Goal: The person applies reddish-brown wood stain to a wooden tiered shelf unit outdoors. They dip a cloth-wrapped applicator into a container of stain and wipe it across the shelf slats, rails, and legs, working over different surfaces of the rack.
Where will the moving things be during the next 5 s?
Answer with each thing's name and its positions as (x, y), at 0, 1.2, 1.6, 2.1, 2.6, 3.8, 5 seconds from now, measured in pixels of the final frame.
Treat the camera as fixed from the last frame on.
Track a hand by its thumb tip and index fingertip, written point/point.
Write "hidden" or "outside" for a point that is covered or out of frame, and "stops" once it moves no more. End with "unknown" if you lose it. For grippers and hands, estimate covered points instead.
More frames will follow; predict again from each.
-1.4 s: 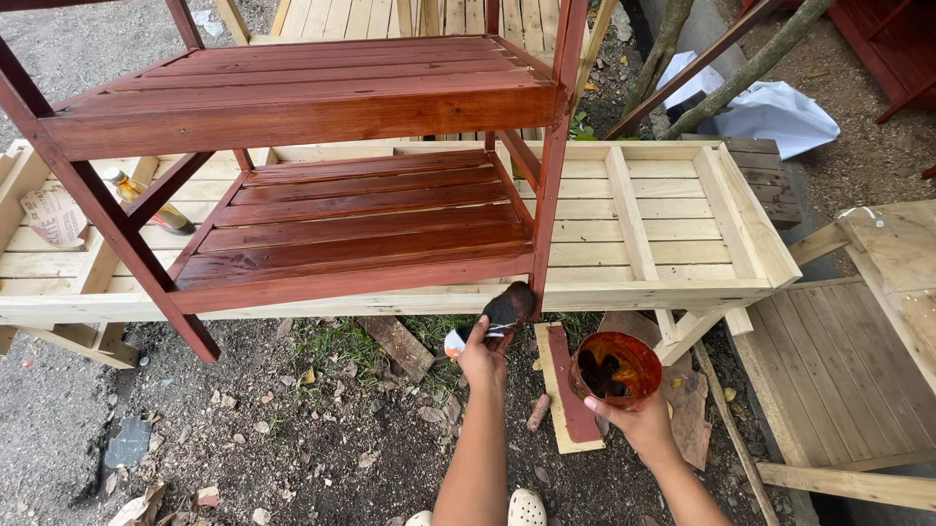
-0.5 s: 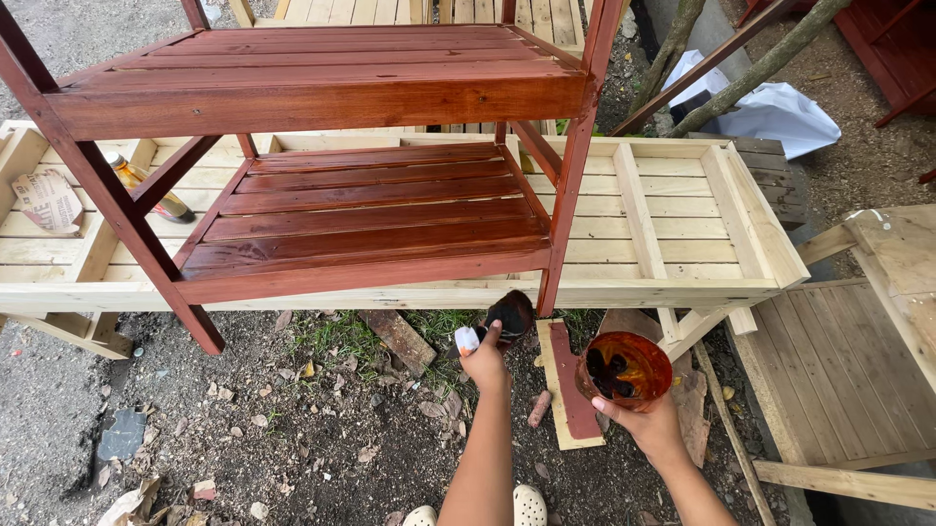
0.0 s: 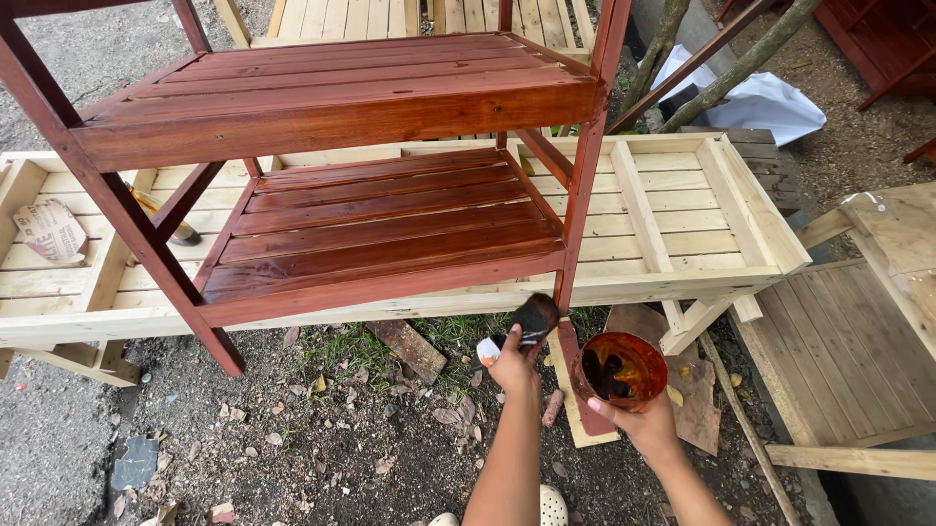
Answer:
paintbrush wrapped in white cloth: (519, 330) (333, 321) (363, 368) (333, 400) (320, 383) (485, 284) (360, 316)
stained orange-red plastic container: (620, 373) (488, 309) (496, 311) (471, 309) (473, 299) (617, 302) (631, 346)
left hand: (516, 328)/(512, 330) (373, 347)/(364, 332) (386, 380)/(381, 372) (332, 395)/(320, 397) (321, 375)/(307, 379) (488, 297)/(487, 278) (377, 326)/(363, 311)
right hand: (594, 402)/(614, 365) (481, 351)/(485, 297) (490, 352)/(492, 301) (464, 349)/(467, 298) (467, 340)/(469, 290) (602, 335)/(610, 296) (619, 383)/(620, 342)

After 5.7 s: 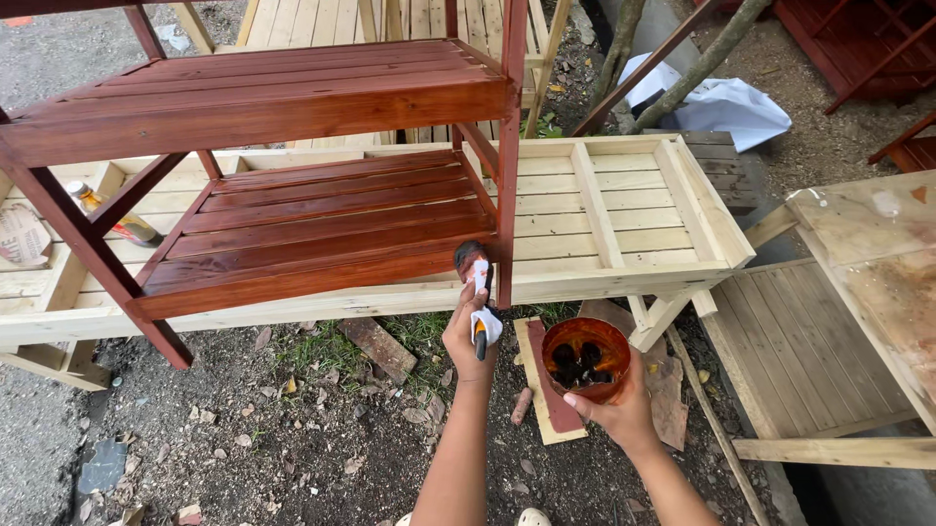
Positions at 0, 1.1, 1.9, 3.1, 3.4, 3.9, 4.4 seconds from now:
paintbrush wrapped in white cloth: (478, 295) (514, 303) (438, 318) (146, 379) (278, 337) (512, 294) (193, 356)
stained orange-red plastic container: (586, 361) (646, 358) (636, 363) (521, 370) (573, 369) (621, 365) (513, 366)
left hand: (486, 310)/(482, 290) (524, 315)/(517, 300) (448, 323)/(431, 316) (157, 382)/(132, 382) (291, 342)/(280, 334) (520, 310)/(520, 295) (210, 359)/(182, 355)
right hand: (570, 396)/(608, 338) (629, 402)/(642, 349) (623, 403)/(635, 346) (508, 416)/(524, 354) (560, 414)/(577, 349) (608, 409)/(625, 349) (497, 411)/(507, 354)

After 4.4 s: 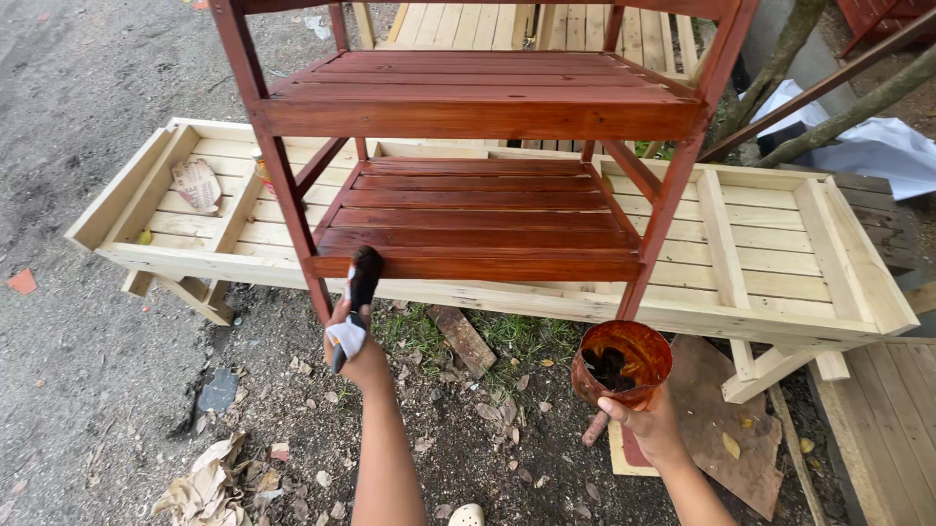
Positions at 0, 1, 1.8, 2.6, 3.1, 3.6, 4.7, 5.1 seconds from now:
paintbrush wrapped in white cloth: (355, 304) (385, 210) (644, 190) (333, 207) (339, 213) (332, 263) (638, 277) (655, 280)
stained orange-red plastic container: (622, 367) (566, 325) (627, 332) (553, 338) (556, 311) (554, 313) (762, 378) (767, 385)
left hand: (367, 309)/(348, 302) (379, 222)/(377, 208) (658, 208)/(639, 201) (336, 216)/(322, 209) (352, 214)/(332, 207) (341, 253)/(324, 258) (654, 275)/(637, 280) (671, 283)/(658, 279)
right hand: (603, 403)/(614, 356) (566, 363)/(570, 311) (622, 372)/(618, 287) (563, 382)/(556, 315) (548, 352)/(545, 305) (549, 359)/(542, 311) (753, 417)/(751, 372) (764, 426)/(756, 378)

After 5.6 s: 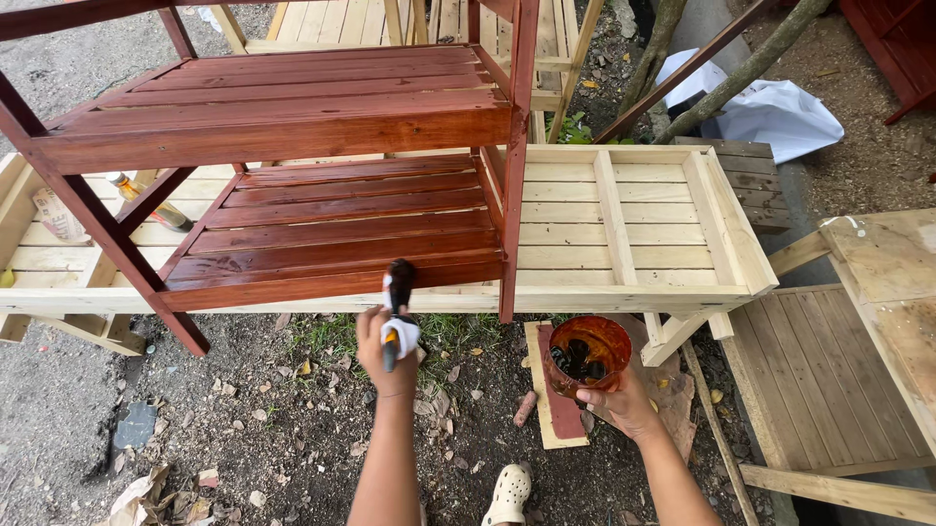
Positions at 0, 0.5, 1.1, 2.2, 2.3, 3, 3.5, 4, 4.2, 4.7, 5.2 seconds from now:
paintbrush wrapped in white cloth: (395, 311) (485, 343) (314, 339) (328, 341) (291, 343) (376, 324) (187, 314) (125, 254) (119, 228) (297, 186) (304, 179)
stained orange-red plastic container: (588, 355) (562, 353) (510, 359) (463, 354) (462, 348) (500, 307) (407, 299) (372, 278) (394, 281) (480, 264) (497, 252)
left hand: (403, 306)/(393, 311) (491, 345)/(498, 331) (320, 339)/(314, 331) (329, 353)/(327, 330) (299, 352)/(295, 333) (389, 332)/(376, 313) (206, 309)/(188, 304) (145, 256)/(117, 245) (141, 240)/(108, 215) (313, 206)/(302, 181) (318, 186)/(300, 167)
right hand: (580, 395)/(584, 346) (554, 391)/(562, 342) (500, 400)/(510, 349) (451, 397)/(465, 342) (452, 390)/(465, 336) (490, 350)/(502, 290) (396, 347)/(418, 267) (350, 321)/(383, 259) (372, 324)/(404, 266) (457, 304)/(483, 257) (471, 290)/(492, 243)

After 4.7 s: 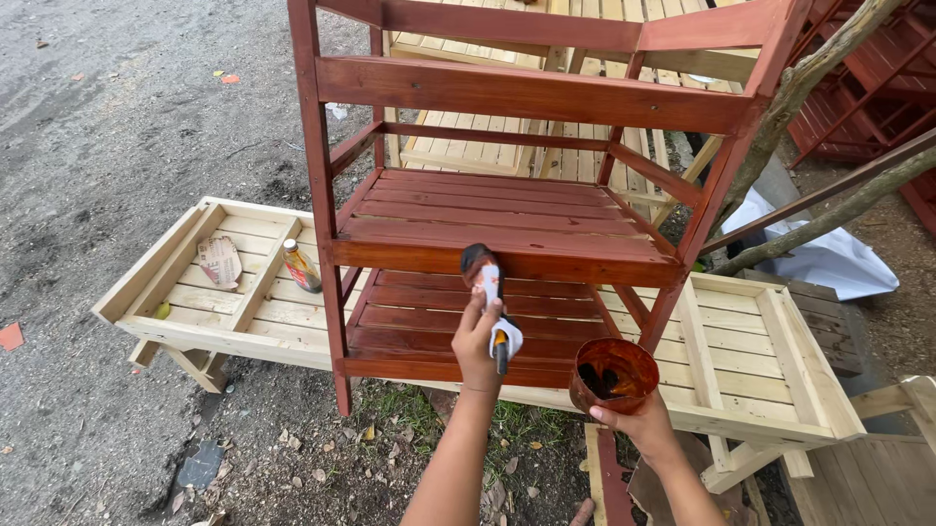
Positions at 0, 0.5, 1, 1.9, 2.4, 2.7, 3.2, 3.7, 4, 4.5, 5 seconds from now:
paintbrush wrapped in white cloth: (491, 300) (505, 298) (340, 289) (477, 296) (636, 311) (711, 335) (567, 302) (385, 292) (604, 352) (647, 394) (663, 351)
stained orange-red plastic container: (613, 378) (633, 372) (571, 362) (652, 391) (736, 418) (777, 433) (722, 395) (641, 377) (613, 370) (641, 377) (651, 388)
left hand: (499, 316)/(498, 297) (513, 304)/(506, 290) (344, 293)/(329, 284) (492, 308)/(482, 290) (644, 327)/(645, 305) (709, 354)/(718, 329) (574, 309)/(562, 299) (399, 290)/(378, 287) (618, 370)/(613, 348) (629, 403)/(644, 390) (671, 373)/(663, 350)
right hand: (595, 411)/(611, 371) (612, 401)/(626, 362) (550, 396)/(564, 355) (632, 423)/(647, 379) (716, 448)/(729, 406) (755, 466)/(772, 422) (706, 428)/(711, 382) (625, 413)/(638, 359) (595, 411)/(614, 345) (598, 423)/(619, 364) (626, 425)/(656, 353)

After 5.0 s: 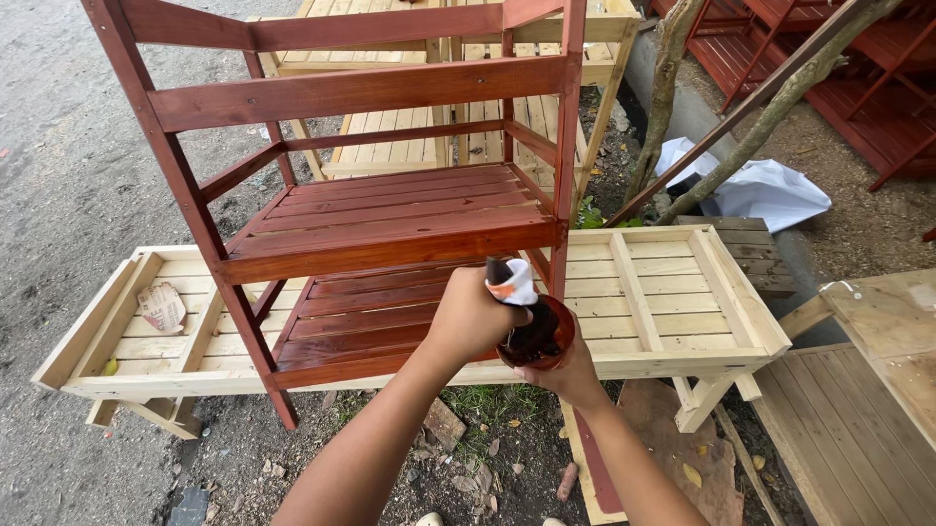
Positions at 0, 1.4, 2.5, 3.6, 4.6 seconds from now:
paintbrush wrapped in white cloth: (518, 298) (645, 324) (556, 136) outside (567, 142)
stained orange-red plastic container: (538, 335) (639, 305) (644, 281) (629, 247) (675, 333)
left hand: (526, 315)/(518, 297) (634, 346)/(643, 328) (559, 143)/(559, 125) (583, 17)/(592, 3) (568, 172)/(575, 145)
right hand: (518, 371)/(542, 304) (637, 354)/(611, 311) (645, 314)/(639, 267) (626, 279)/(627, 234) (678, 370)/(667, 316)

